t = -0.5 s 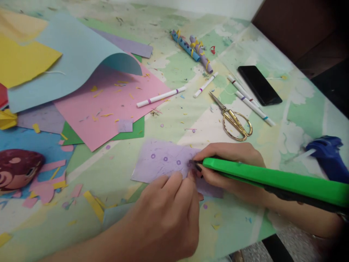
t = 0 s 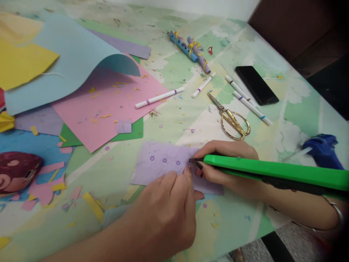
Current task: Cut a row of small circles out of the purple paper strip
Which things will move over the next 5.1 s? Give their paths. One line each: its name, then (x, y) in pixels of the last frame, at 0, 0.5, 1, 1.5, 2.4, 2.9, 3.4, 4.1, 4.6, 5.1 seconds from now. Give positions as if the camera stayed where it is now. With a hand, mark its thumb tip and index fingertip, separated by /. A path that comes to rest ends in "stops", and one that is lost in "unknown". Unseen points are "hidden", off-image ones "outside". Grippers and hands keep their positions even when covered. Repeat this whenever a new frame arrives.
green utility knife: (275, 175) (276, 180) (276, 181) (274, 166) (270, 171) (269, 171) (272, 178) (271, 187) (280, 161) (275, 165)
right hand: (203, 164)/(195, 164) (203, 165)/(195, 167) (204, 164)/(195, 166) (204, 158)/(198, 155) (199, 163)/(193, 164) (198, 163)/(192, 163) (199, 165)/(193, 165) (197, 165)/(192, 167) (198, 158)/(191, 162) (198, 161)/(191, 162)

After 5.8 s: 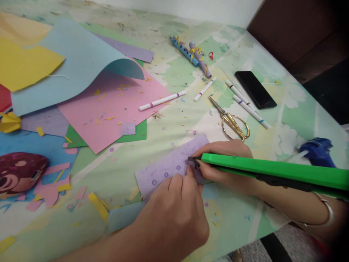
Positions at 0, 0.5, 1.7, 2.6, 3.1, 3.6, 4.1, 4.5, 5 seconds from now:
purple paper strip with drawn circles: (175, 167) (175, 168) (179, 171) (182, 178) (181, 178) (182, 179) (185, 180) (187, 183) (187, 183)
green utility knife: (273, 172) (277, 174) (283, 170) (278, 172) (276, 173) (284, 179) (286, 174) stops
left hand: (195, 185)/(198, 172) (196, 185)/(198, 172) (176, 168)/(170, 173) (184, 182)/(180, 158) (185, 182)/(182, 158) (184, 183)/(182, 158) (186, 185)/(181, 160) (188, 189)/(182, 161) (189, 190)/(182, 161)

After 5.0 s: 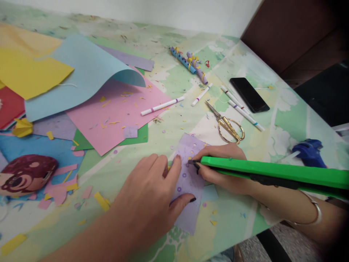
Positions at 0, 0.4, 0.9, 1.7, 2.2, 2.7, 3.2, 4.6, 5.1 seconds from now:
purple paper strip with drawn circles: (186, 183) (186, 182) (186, 182) (186, 182) (186, 182) (190, 186) (179, 154) (181, 150) (180, 151)
green utility knife: (272, 173) (269, 180) (268, 181) (268, 181) (275, 181) (261, 174) (327, 147) (257, 189) (252, 186)
left hand: (187, 189)/(181, 162) (188, 189)/(182, 160) (188, 189)/(183, 162) (187, 190)/(181, 168) (187, 189)/(181, 162) (179, 177)/(177, 164) (145, 146)/(179, 151) (187, 158)/(193, 149) (188, 158)/(195, 149)
right hand: (202, 165)/(192, 165) (203, 165)/(195, 168) (202, 166)/(195, 167) (203, 166)/(196, 169) (202, 161)/(197, 162) (224, 124)/(219, 110) (226, 110)/(218, 125) (192, 155)/(203, 153) (191, 156)/(201, 153)

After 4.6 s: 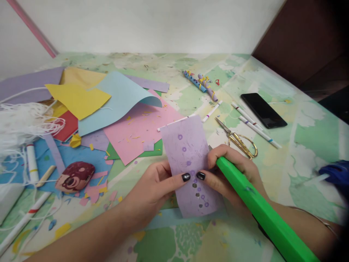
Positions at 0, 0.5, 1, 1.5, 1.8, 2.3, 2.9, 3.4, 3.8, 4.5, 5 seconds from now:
purple paper strip with drawn circles: (191, 167) (190, 167) (189, 164) (188, 172) (192, 173) (191, 178) (192, 177) (191, 173) (190, 172) (189, 165) (187, 158)
green utility knife: (261, 211) (257, 208) (244, 204) (227, 213) (226, 216) (225, 220) (225, 216) (219, 212) (216, 210) (219, 208) (217, 204)
left hand: (196, 175)/(202, 166) (197, 174)/(204, 166) (191, 171)/(193, 160) (193, 171)/(197, 167) (194, 172)/(200, 171) (197, 178)/(200, 176) (197, 179)/(201, 179) (196, 178)/(201, 177) (196, 177)/(202, 176) (193, 173)/(199, 164) (190, 177)/(196, 176)
right hand: (200, 172)/(210, 170) (200, 172)/(209, 170) (203, 165)/(213, 163) (204, 178)/(202, 186) (205, 181)/(204, 191) (206, 187)/(201, 196) (202, 179)/(205, 185) (200, 179)/(203, 184) (201, 175)/(207, 183) (200, 173)/(209, 178) (196, 176)/(206, 166)

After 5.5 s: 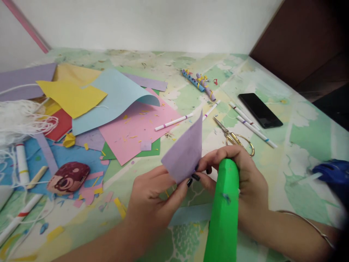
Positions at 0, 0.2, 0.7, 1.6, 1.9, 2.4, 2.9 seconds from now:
purple paper strip with drawn circles: (187, 159) (189, 162) (180, 161) (176, 162) (178, 161) (171, 153) (194, 187)
green utility knife: (225, 204) (228, 203) (223, 214) (218, 215) (217, 221) (240, 196) (257, 202)
left hand: (191, 179)/(197, 187) (192, 183)/(201, 186) (190, 177)/(195, 200) unknown
right hand: (198, 175)/(216, 165) (200, 175)/(220, 165) (198, 180)/(216, 171) (199, 182)/(215, 175) (199, 185)/(214, 182) (212, 154)/(228, 145) (205, 165)/(217, 150)

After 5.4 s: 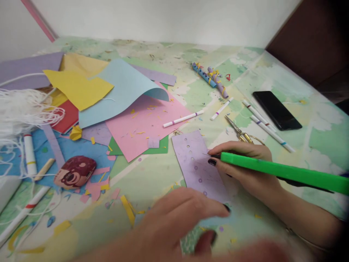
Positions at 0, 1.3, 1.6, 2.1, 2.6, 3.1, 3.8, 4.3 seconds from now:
purple paper strip with drawn circles: (198, 167) (197, 167) (197, 167) (197, 167) (197, 167) (197, 167) (202, 173) (198, 173)
green utility knife: (284, 172) (277, 166) (277, 173) (277, 172) (276, 170) (277, 171) (289, 155) (295, 157)
left hand: (217, 234)/(240, 226) (210, 216)/(211, 195) (208, 218)/(212, 195) (211, 219)/(213, 195) (209, 219)/(212, 196) (211, 218)/(212, 194) (187, 192)/(195, 155) (193, 191)/(183, 165)
right hand: (210, 161)/(210, 157) (202, 165)/(198, 166) (200, 165)/(197, 167) (201, 164)/(197, 165) (202, 165)/(198, 167) (202, 165)/(198, 166) (209, 154)/(210, 156) (217, 147)/(218, 147)

